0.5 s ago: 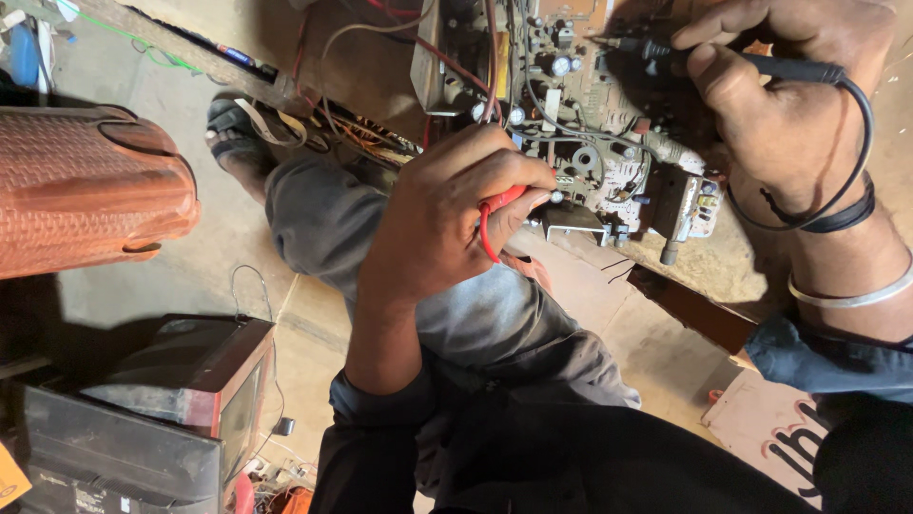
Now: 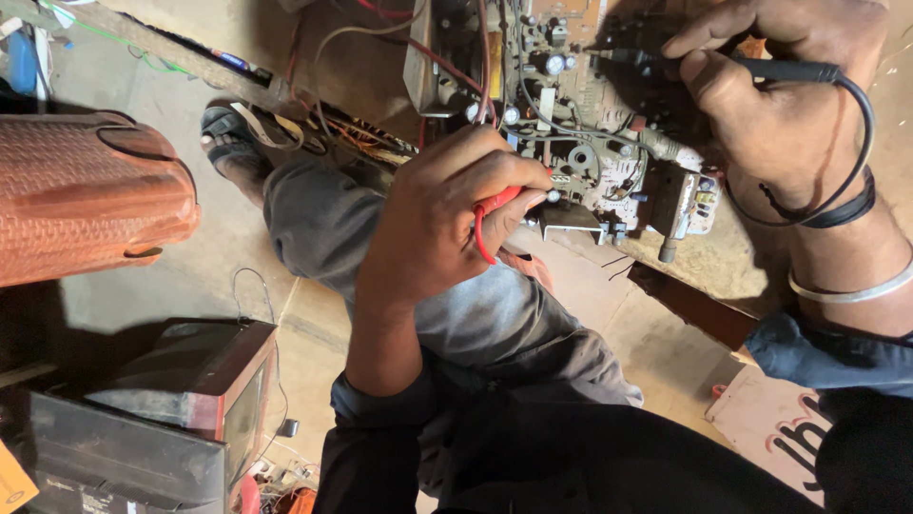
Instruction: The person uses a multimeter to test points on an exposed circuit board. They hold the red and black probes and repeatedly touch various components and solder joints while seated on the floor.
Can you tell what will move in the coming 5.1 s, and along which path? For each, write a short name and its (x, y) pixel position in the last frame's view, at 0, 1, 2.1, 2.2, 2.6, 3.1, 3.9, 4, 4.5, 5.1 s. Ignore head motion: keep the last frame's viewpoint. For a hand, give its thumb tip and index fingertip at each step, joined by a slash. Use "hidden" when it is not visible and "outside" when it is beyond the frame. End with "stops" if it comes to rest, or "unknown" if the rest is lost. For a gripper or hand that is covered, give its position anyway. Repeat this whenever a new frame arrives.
black multimeter probe: (722, 64) (783, 64) (772, 71) (771, 74) (769, 72) (769, 69) (765, 73) stops
right hand: (718, 55)/(714, 39) (756, 60)/(716, 74) (736, 74)/(690, 71) (736, 69)/(693, 69) (733, 65)/(697, 73) (733, 67)/(698, 75) (733, 73)/(698, 81) (732, 74)/(700, 81) (732, 75)/(700, 86) (731, 81)/(698, 91)

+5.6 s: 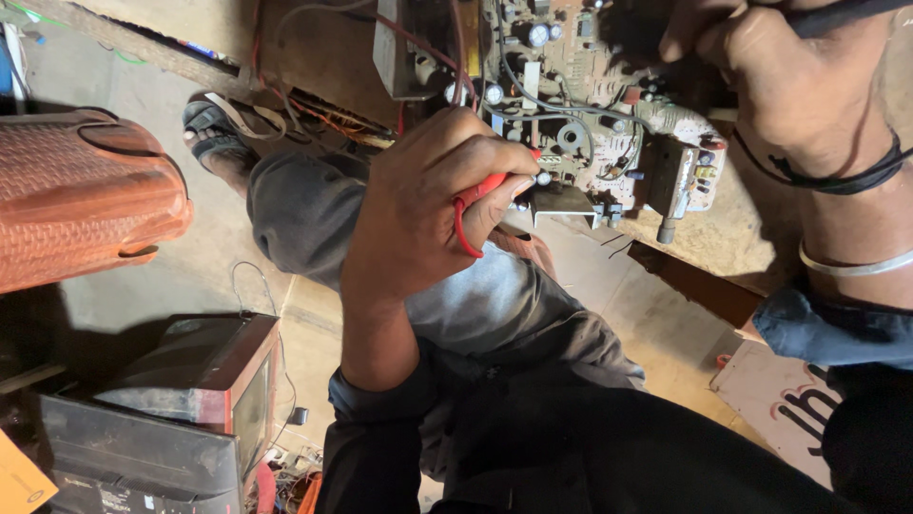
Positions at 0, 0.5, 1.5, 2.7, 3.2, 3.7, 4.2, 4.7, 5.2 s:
black multimeter probe: (787, 27) (787, 34) (788, 37) (799, 6) (784, 16) (776, 46) (760, 50) (755, 52) (749, 48)
right hand: (731, 44)/(695, 58) (733, 35)/(696, 60) (746, 31)/(696, 51) outside/(741, 27) outside/(727, 35) (691, 43)/(684, 59) (697, 50)/(686, 60) (699, 57)/(674, 74) (700, 45)/(671, 62)

